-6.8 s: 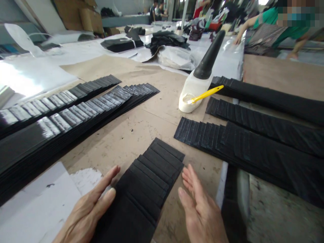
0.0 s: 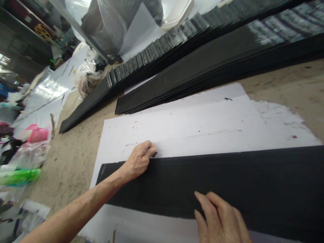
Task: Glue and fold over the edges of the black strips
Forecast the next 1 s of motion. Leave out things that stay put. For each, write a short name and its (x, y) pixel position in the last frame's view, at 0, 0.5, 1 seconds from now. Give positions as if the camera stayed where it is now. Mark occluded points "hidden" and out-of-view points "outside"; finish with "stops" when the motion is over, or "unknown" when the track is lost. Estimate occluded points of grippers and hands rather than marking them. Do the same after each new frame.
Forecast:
stack of long black strips: (228, 184) (216, 176) (220, 176)

